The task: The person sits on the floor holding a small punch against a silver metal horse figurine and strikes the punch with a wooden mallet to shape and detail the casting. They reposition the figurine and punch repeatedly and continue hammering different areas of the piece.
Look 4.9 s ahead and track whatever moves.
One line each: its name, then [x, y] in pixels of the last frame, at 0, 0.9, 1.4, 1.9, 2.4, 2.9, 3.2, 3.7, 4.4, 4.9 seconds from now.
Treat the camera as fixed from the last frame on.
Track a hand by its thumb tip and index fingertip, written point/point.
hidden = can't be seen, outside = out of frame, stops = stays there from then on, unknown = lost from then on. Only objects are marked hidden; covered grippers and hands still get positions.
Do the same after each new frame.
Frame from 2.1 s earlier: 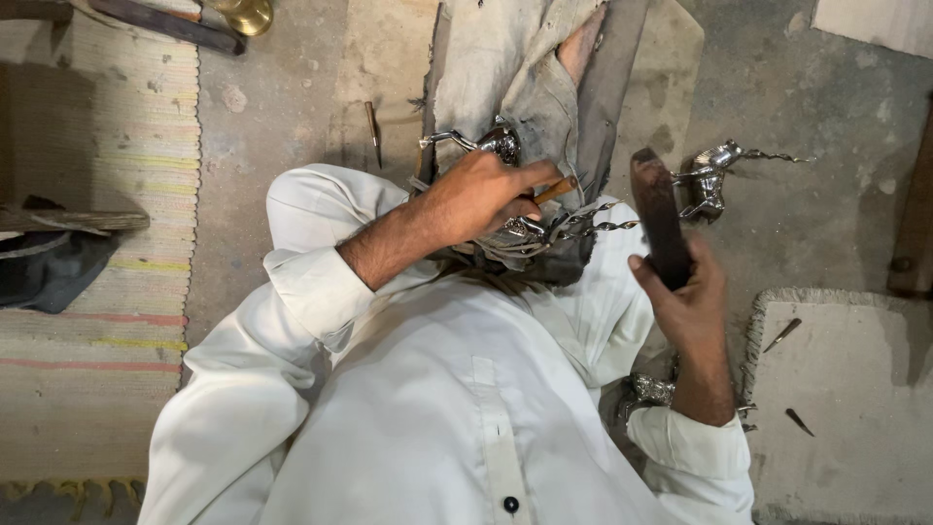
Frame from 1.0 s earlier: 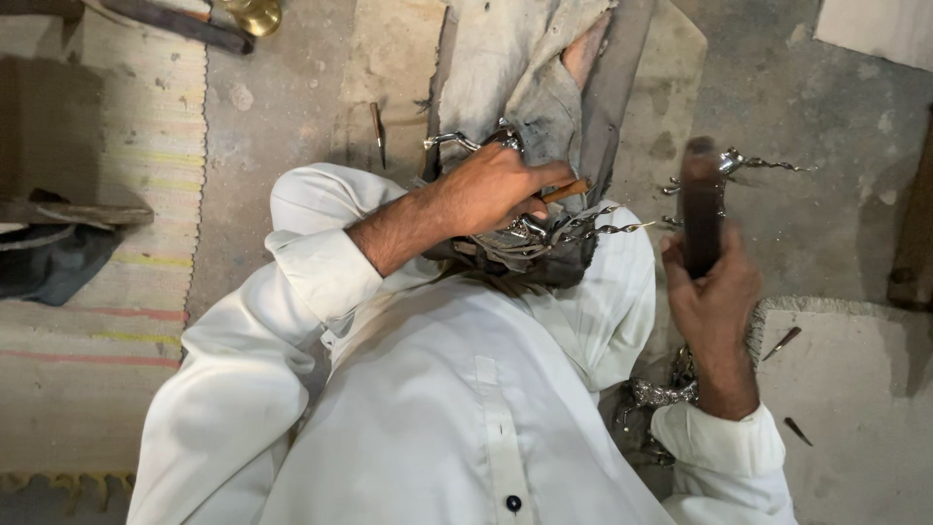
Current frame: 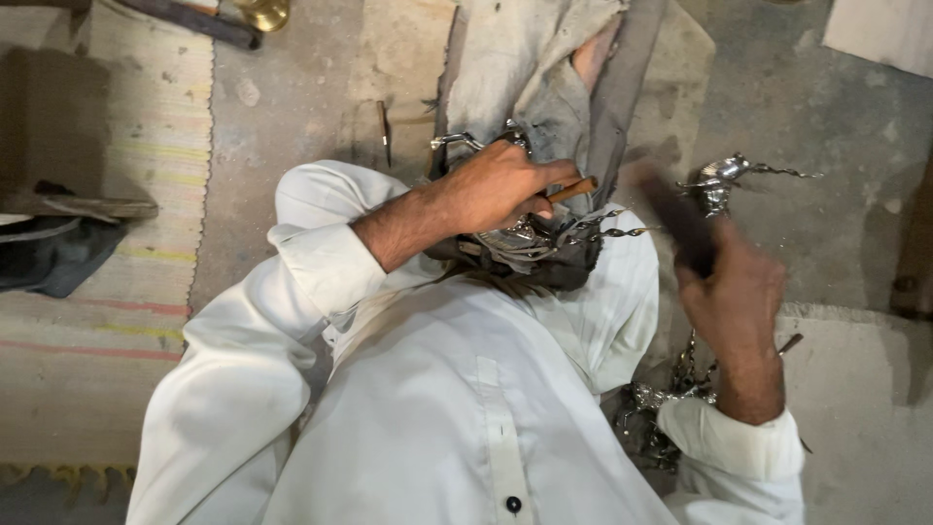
dark wooden mallet stick: [682, 226] [653, 240] [666, 250] [701, 240] [677, 211] [658, 141] [679, 124] [685, 118] [696, 128] [707, 144]
small orange-handled punch: [567, 191] [570, 196] [569, 202] [569, 204] [498, 179] [503, 186] [508, 187] [516, 185] [521, 185] [492, 177]
left hand: [553, 215]/[569, 180] [551, 217]/[575, 188] [549, 224]/[582, 188] [550, 221]/[584, 191] [519, 203]/[501, 163] [517, 198]/[500, 157] [521, 199]/[504, 166] [527, 201]/[511, 169] [526, 203]/[513, 168] [513, 190]/[497, 154]
right hand: [683, 255]/[704, 235] [659, 268]/[677, 243] [655, 267]/[680, 254] [659, 269]/[690, 251] [654, 246]/[675, 220] [640, 145]/[636, 125] [661, 149]/[654, 119] [672, 138]/[660, 108] [681, 136]/[678, 120] [685, 161]/[677, 132]

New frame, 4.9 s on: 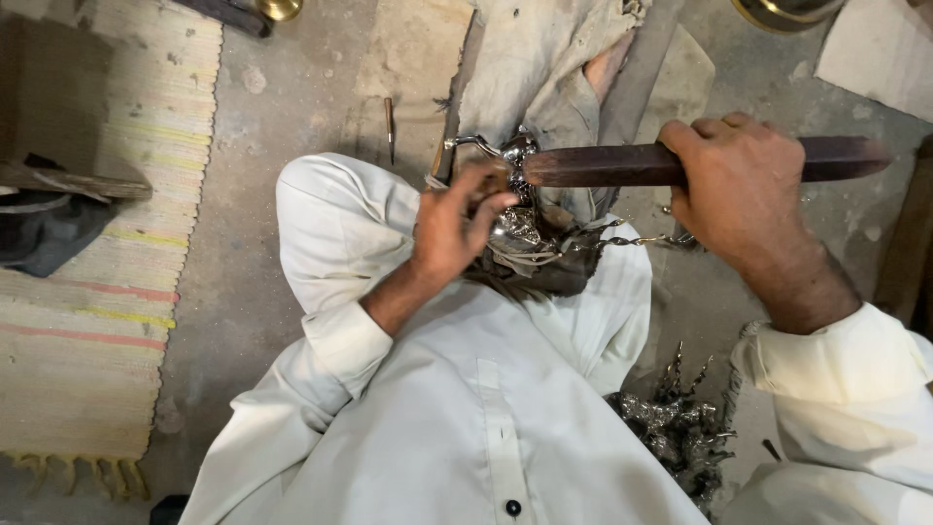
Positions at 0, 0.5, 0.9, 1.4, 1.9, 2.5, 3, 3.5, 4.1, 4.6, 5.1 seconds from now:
dark wooden mallet stick: [703, 162] [672, 178] [680, 178] [685, 149] [696, 184] [679, 190] [688, 191] [690, 191] [674, 235] [619, 283] [621, 282]
small orange-handled punch: [493, 181] [535, 189] [534, 190] [536, 187] [515, 185] [536, 208] [532, 209] [538, 206] [518, 177] [562, 226] [565, 229]
left hand: [513, 195]/[499, 158] [538, 209]/[531, 178] [538, 208]/[531, 178] [535, 208]/[534, 173] [524, 208]/[519, 170] [532, 226]/[534, 196] [530, 225]/[536, 191] [530, 226]/[536, 195] [537, 206]/[551, 163] [539, 239]/[575, 217] [542, 239]/[571, 219]
right hand: [681, 176]/[675, 148] [657, 189]/[666, 171] [674, 191]/[677, 170] [662, 171]/[692, 163] [683, 198]/[687, 175] [675, 194]/[680, 180] [683, 196]/[681, 174] [684, 199]/[692, 182] [639, 266]/[656, 249] [586, 302]/[618, 285] [604, 303]/[637, 274]

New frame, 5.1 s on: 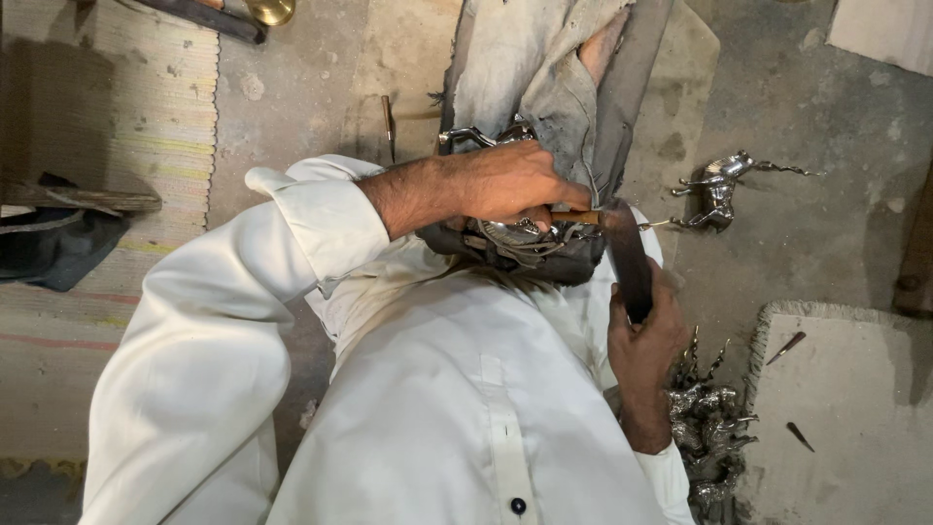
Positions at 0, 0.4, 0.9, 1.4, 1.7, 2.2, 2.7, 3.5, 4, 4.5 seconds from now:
dark wooden mallet stick: [631, 268] [632, 271] [654, 283] [633, 272] [652, 273] [636, 274] [649, 284] [693, 284] [664, 282] [677, 254]
small orange-handled punch: [571, 217] [570, 220] [568, 223] [572, 211] [574, 219] [574, 216] [575, 216] [572, 218] [492, 121] [526, 139]
left hand: [548, 229]/[577, 207] [545, 232]/[569, 208] [543, 234]/[575, 214] [552, 229]/[587, 204] [551, 230]/[586, 206] [551, 232]/[587, 202] [553, 228]/[588, 203] [544, 230]/[582, 206] [498, 151]/[502, 113] [527, 171]/[524, 127]
right hand: [616, 291]/[647, 260] [625, 300]/[655, 266] [630, 298]/[664, 272] [614, 299]/[645, 272] [614, 289]/[650, 270] [618, 289]/[651, 269] [623, 291]/[657, 269] [642, 289]/[677, 278] [620, 290]/[640, 273] [646, 259]/[650, 243]

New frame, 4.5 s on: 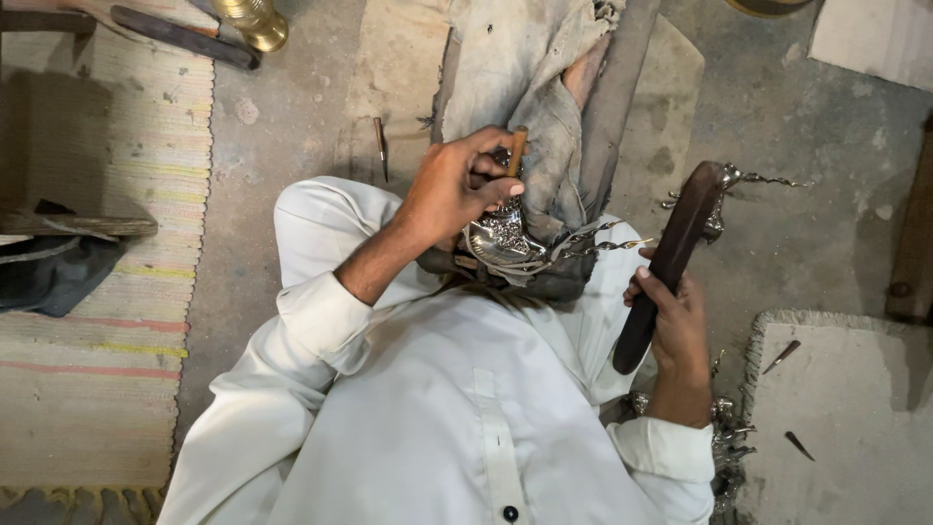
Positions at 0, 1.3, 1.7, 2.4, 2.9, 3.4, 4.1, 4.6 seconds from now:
dark wooden mallet stick: [669, 265] [643, 142] [665, 131] [656, 143] [663, 122] [669, 111] [666, 121] [651, 169]
small orange-handled punch: [516, 157] [521, 163] [525, 163] [528, 166] stops
right hand: [639, 271]/[642, 254] [635, 159]/[626, 120] [664, 152]/[648, 119] [650, 165]/[655, 139] [663, 149]/[670, 123] [660, 147]/[682, 120] [662, 162]/[682, 136] [643, 190]/[652, 166]

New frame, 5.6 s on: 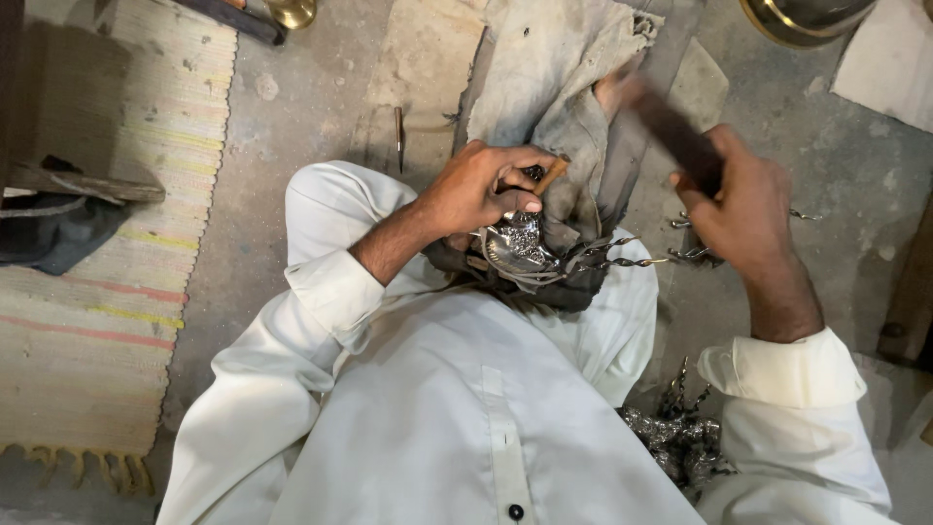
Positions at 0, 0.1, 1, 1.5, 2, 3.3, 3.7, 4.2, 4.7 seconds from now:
dark wooden mallet stick: [688, 149] [681, 183] [689, 161] [674, 197] [672, 188] [701, 203] [694, 209] [703, 193] [693, 231]
small orange-handled punch: [548, 178] [549, 179] [547, 183] [545, 184] [511, 144] [546, 185] stops
left hand: [533, 205]/[558, 157] [534, 206]/[556, 159] [531, 206]/[556, 159] [531, 211]/[554, 166] [519, 174]/[518, 125] [525, 199]/[548, 171] [530, 200]/[547, 170] [527, 197]/[556, 171] [531, 195]/[559, 172]
right hand: [676, 179]/[702, 157] [675, 205]/[680, 174] [670, 188]/[694, 167] [673, 216]/[677, 188] [650, 226]/[661, 206] [700, 222]/[703, 190] [695, 222]/[700, 196] [692, 225]/[706, 197] [692, 245]/[698, 206]

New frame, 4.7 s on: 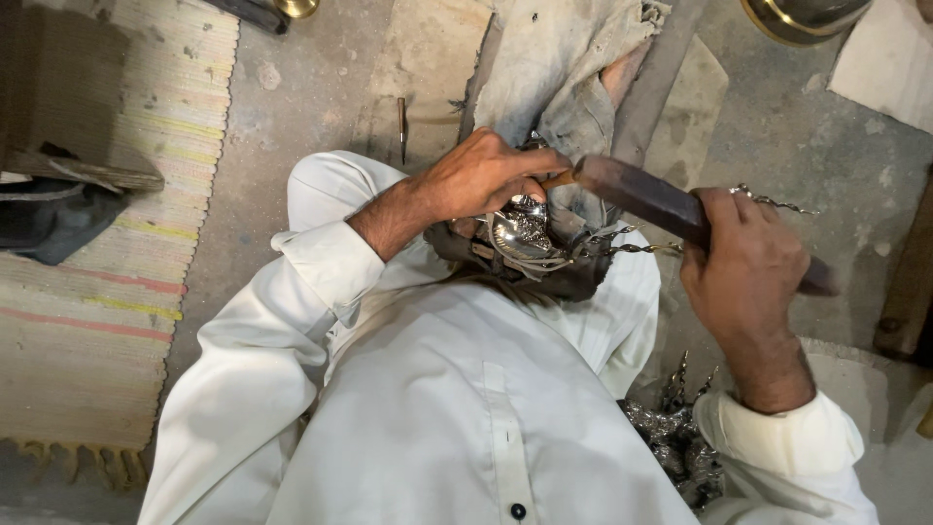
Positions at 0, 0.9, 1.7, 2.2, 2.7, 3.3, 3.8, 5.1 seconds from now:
dark wooden mallet stick: [697, 223] [703, 260] [656, 258] [673, 264] [666, 253] [697, 227] [691, 235] [697, 195]
small orange-handled punch: [554, 181] [562, 204] [565, 203] [566, 204] [567, 194] [573, 189] stops
left hand: [535, 187]/[564, 164] [542, 215]/[570, 192] [544, 215]/[575, 190] [546, 212]/[577, 193] [556, 216]/[576, 185] [557, 211]/[577, 176] [557, 212]/[573, 184] [558, 214]/[585, 179]
right hand: [695, 238]/[702, 198] [674, 252]/[701, 243] [658, 281]/[674, 243] [673, 280]/[683, 241] [665, 278]/[682, 237] [688, 254]/[711, 218] [693, 254]/[707, 214] [690, 204]/[699, 191]

